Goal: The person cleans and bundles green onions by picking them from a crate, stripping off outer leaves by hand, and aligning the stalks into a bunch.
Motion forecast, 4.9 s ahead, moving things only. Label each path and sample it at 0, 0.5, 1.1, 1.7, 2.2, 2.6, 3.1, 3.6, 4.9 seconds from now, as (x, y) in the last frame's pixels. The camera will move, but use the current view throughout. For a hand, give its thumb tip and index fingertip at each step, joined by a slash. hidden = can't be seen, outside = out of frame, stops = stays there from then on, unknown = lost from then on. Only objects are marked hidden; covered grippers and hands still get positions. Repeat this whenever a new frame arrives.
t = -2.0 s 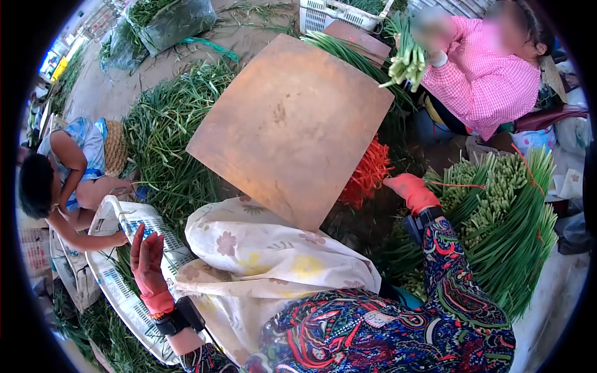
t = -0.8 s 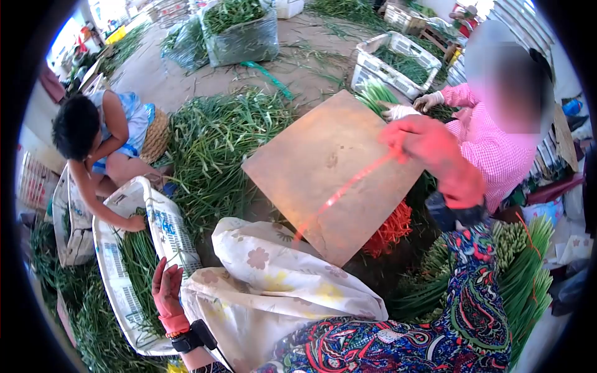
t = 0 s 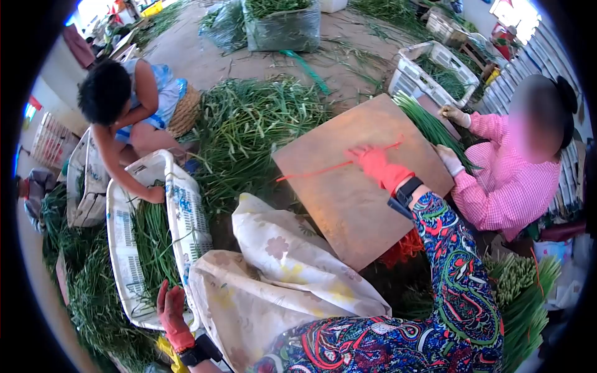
red plastic string: (338, 167) (319, 170) stops
bunch of green onions: hidden hidden hidden (164, 213) (176, 205) (160, 204) (148, 217) (136, 263) (176, 251)
left hand: (167, 293)/(165, 283) (167, 331)/(164, 321) (149, 310)/(149, 304) (176, 223)/(164, 217) (186, 219)/(177, 204) (173, 225)/(155, 214) (173, 243)/(151, 232) (158, 257)/(155, 253) (162, 235)/(182, 225)
right hand: (362, 161)/(350, 148) (288, 211)/(267, 189) (161, 225)/(158, 222) (155, 185)/(160, 186) (156, 185)/(158, 188) (159, 183)/(160, 186) (134, 192)/(132, 213) (123, 255)/(114, 244) (187, 182)/(181, 191)

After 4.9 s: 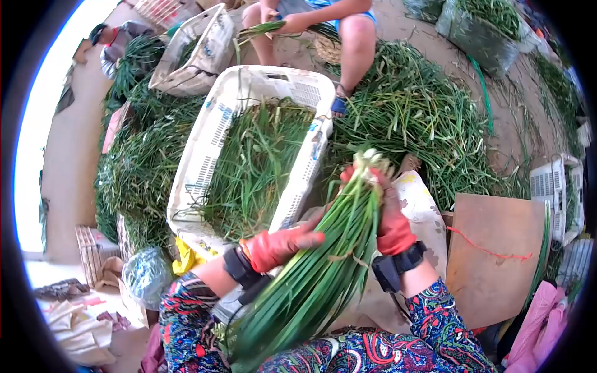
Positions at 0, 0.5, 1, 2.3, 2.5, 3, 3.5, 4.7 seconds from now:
bunch of green onions: (322, 256) (343, 222) (347, 231) (271, 267) (266, 265) (271, 274) (273, 265) (271, 261)
left hand: (321, 235)/(335, 213) (347, 190)/(348, 200) (352, 214)/(354, 218) (249, 323)/(250, 319) (252, 320)/(252, 318) (256, 325)/(255, 320) (257, 323)/(256, 320) (251, 320)/(252, 317)
right hand: (378, 169)/(355, 166) (369, 178)/(354, 184) (337, 225)/(332, 215) (403, 144)/(386, 136) (446, 139)/(426, 128) (315, 241)/(317, 237) (394, 215)/(389, 166) (377, 194)/(373, 192)

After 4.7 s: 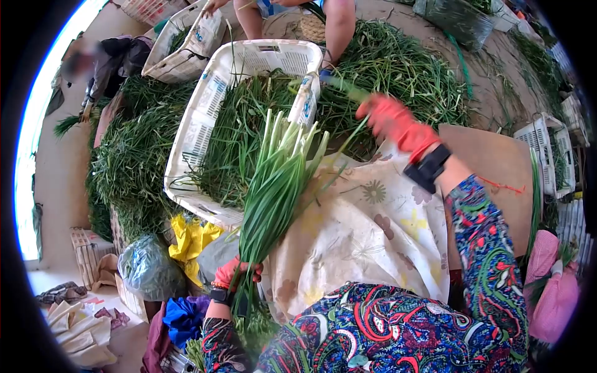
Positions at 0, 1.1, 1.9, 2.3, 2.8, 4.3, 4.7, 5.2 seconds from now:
bunch of green onions: (273, 194) (275, 191) (271, 192) (278, 192) (277, 189) (286, 197) (286, 195) (291, 193)
left hand: (254, 265)/(256, 264) (258, 264)/(261, 263) (259, 262)/(262, 263) (259, 258)/(262, 258) (260, 262)/(259, 255) (268, 261)/(268, 253) stops
right hand: (367, 109)/(363, 110) (325, 189)/(315, 158) (302, 160)/(302, 164) (321, 152)/(325, 150) (413, 41)/(416, 33) (311, 146)/(317, 150) (316, 144)/(320, 145) (318, 151)/(311, 151)

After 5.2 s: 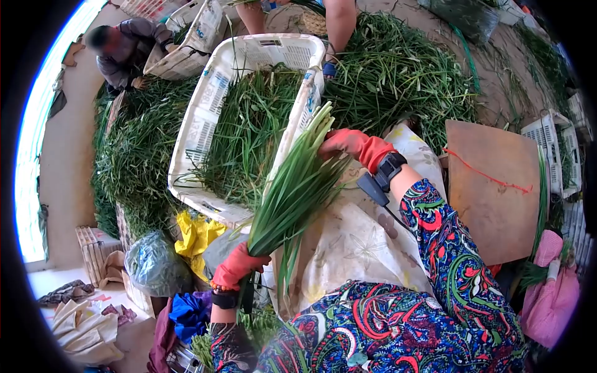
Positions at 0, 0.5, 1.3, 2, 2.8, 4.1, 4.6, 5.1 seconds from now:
right hand: (320, 149)/(314, 148) (387, 66)/(378, 59) (326, 137)/(327, 137) (331, 157)/(324, 140) (334, 123)/(330, 132) (341, 170)/(345, 181) (352, 147)/(349, 159) (419, 96)/(419, 96)

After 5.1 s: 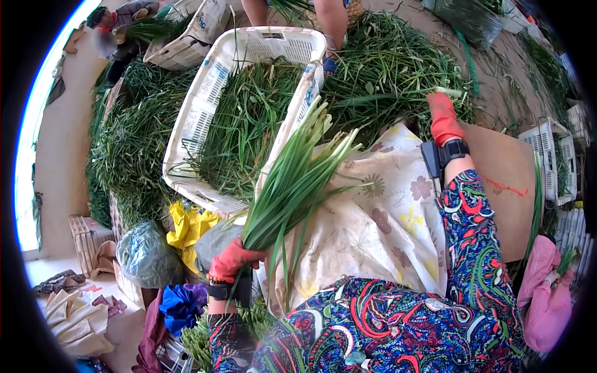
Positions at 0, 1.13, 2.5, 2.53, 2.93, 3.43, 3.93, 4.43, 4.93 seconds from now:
bunch of green onions: (289, 186) (291, 162) (322, 241) (318, 244) (307, 237) (277, 235) (270, 230) (275, 226) (277, 225)
left hand: (265, 256)/(264, 248) (231, 194)/(242, 164) (283, 253)/(308, 247) (281, 257)/(305, 250) (276, 253)/(306, 243) (254, 252)/(294, 247) (249, 240)/(283, 231) (251, 251)/(283, 242) (258, 243)/(296, 234)
right hand: (420, 95)/(420, 95) (360, 188)/(344, 193) (412, 135)/(381, 141) (419, 136)/(388, 144) (409, 193)/(367, 201) (394, 129)/(381, 133) (292, 217)/(289, 219) (390, 102)/(392, 104) (296, 207)/(299, 216)

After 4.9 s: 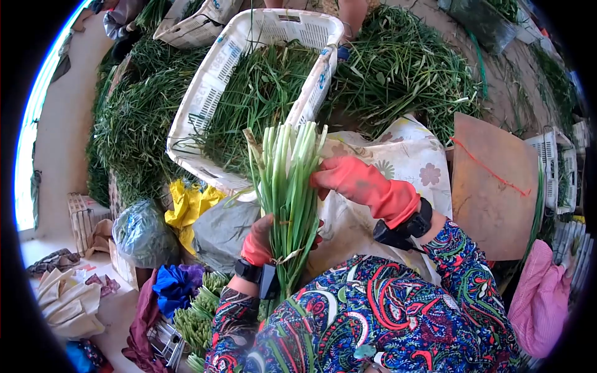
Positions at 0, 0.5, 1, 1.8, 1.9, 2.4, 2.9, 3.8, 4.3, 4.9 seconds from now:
bunch of green onions: (288, 198) (304, 203) (293, 201) (306, 204) (306, 204) (293, 203) (305, 208) (290, 205) (294, 205) (302, 210)
left hand: (267, 214)/(306, 209) (290, 235)/(307, 216) (272, 240)/(300, 225) (292, 243)/(304, 224) (294, 245)/(305, 222) (279, 246)/(293, 227) (290, 247)/(302, 228) (279, 237)/(301, 224) (287, 234)/(294, 217) (287, 231)/(300, 220)
right hand: (312, 177)/(313, 187) (344, 160)/(349, 156) (389, 139)/(374, 136) (385, 169)/(381, 161) (388, 162)/(385, 155) (469, 75)/(472, 54) (355, 158)/(351, 155) (325, 229)/(342, 230) (322, 166)/(326, 151) (449, 39)/(438, 39)

